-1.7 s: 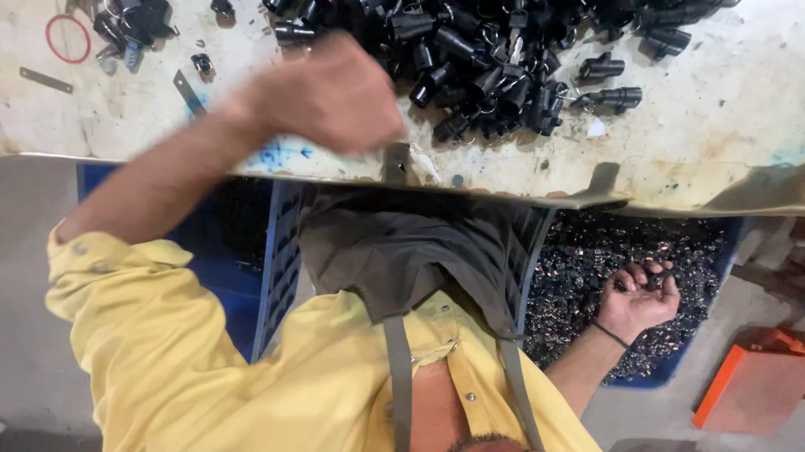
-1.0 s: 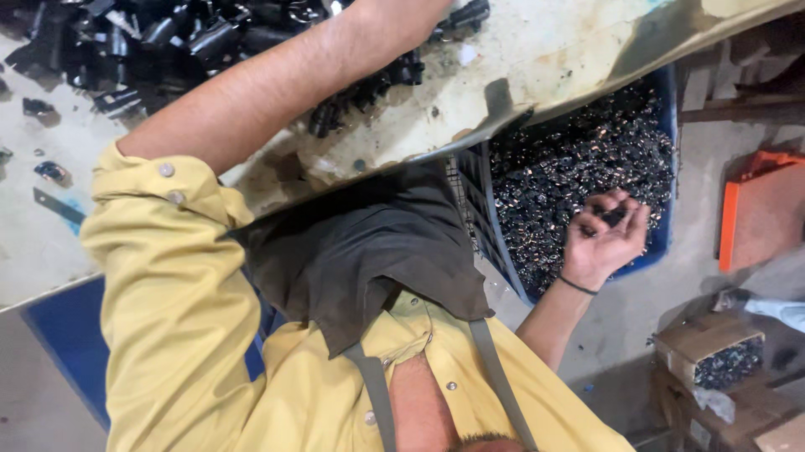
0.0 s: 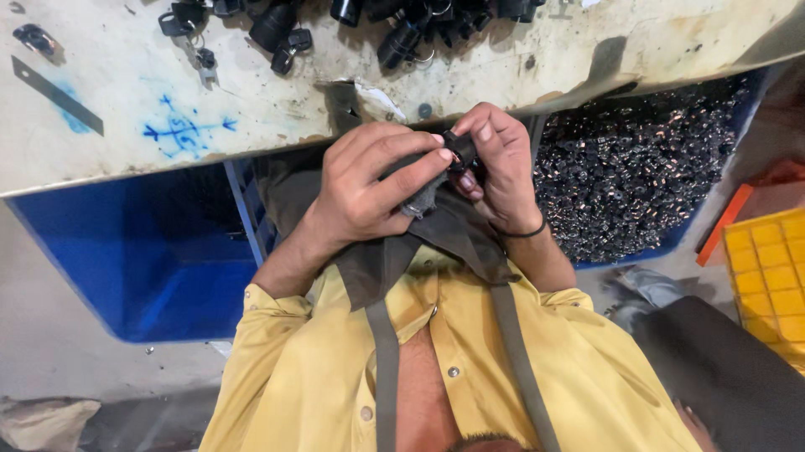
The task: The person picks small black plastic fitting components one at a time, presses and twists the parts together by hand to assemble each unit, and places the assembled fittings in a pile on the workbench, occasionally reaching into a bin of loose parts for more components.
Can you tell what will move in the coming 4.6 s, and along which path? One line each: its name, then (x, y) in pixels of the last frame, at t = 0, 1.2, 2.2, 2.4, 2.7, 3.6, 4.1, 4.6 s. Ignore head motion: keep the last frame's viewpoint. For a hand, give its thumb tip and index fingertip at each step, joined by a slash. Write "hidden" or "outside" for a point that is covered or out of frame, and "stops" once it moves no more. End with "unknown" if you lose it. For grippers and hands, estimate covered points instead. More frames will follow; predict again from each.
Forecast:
black cylindrical lock housing: (458, 149) (430, 151) (440, 134) (418, 135) hidden hidden hidden hidden
black cylindrical lock housing: hidden hidden hidden hidden hidden (263, 24) (389, 166) (404, 181)
small round black insert: hidden hidden hidden hidden hidden (489, 122) (465, 161) (412, 173)
left hand: (427, 187)/(444, 153) (393, 179)/(405, 154) (438, 196)/(442, 165) (444, 183)/(444, 132) (396, 177)/(411, 155) (268, 64)/(235, 20) (388, 194)/(402, 153) (421, 201)/(423, 119)
right hand: (488, 122)/(462, 138) (445, 142)/(434, 135) (472, 116)/(427, 112) (458, 129)/(421, 125) (447, 140)/(419, 146) (515, 112)/(488, 104) (484, 160)/(488, 134) (414, 184)/(415, 169)

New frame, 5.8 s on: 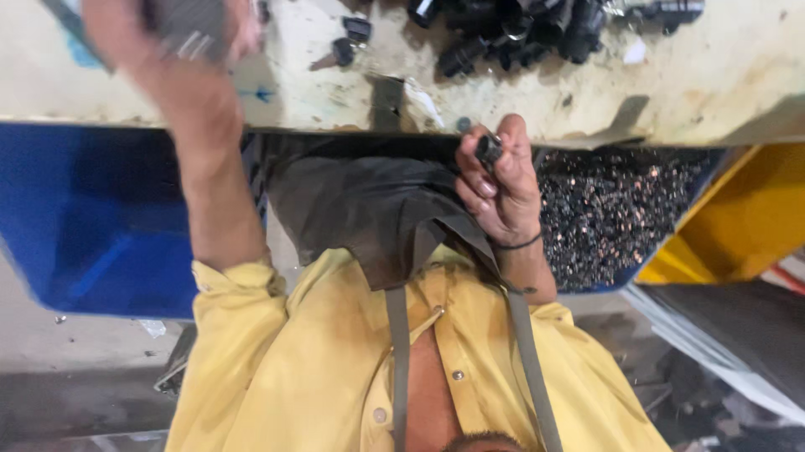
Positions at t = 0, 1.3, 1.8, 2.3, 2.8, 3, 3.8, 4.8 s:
small round black insert: hidden hidden (505, 125) (507, 140) (477, 171) (473, 172) (446, 199) hidden
right hand: (512, 158)/(509, 148) (436, 197)/(438, 187) (531, 126)/(510, 111) (532, 145)/(509, 119) (503, 182)/(504, 157) (490, 187)/(497, 168) (457, 215)/(473, 194) (448, 204)/(451, 196)

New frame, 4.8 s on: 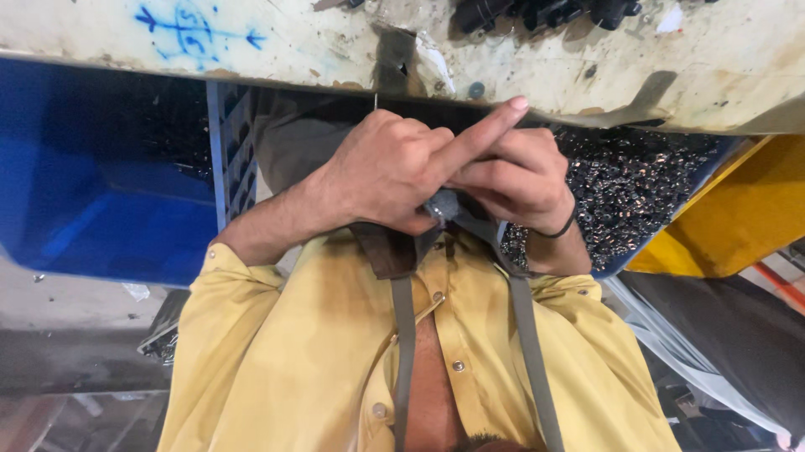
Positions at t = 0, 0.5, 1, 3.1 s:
small round black insert: hidden (494, 108) (520, 108) hidden
left hand: (427, 198)/(497, 104) (214, 95)/(182, 15) (281, 18)/outside outside
right hand: (452, 178)/(457, 169) (537, 98)/(506, 92) (536, 117)/(525, 90) (521, 139)/(502, 115)

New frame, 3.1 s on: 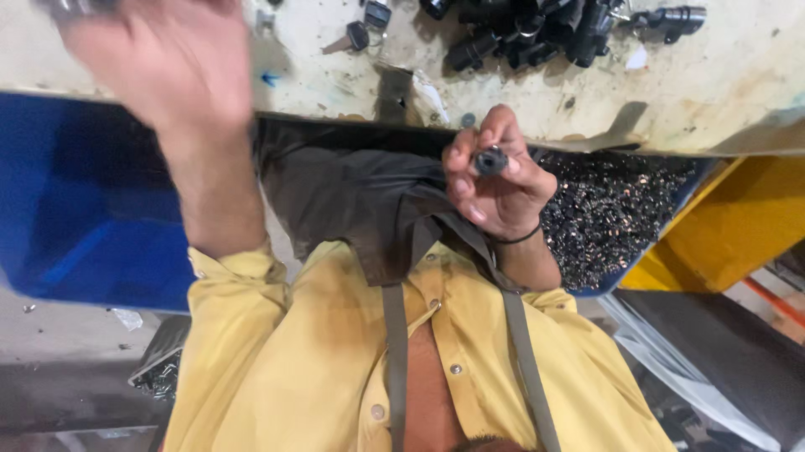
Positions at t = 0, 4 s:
right hand: (510, 164)/(492, 142) (658, 239)/(670, 226)

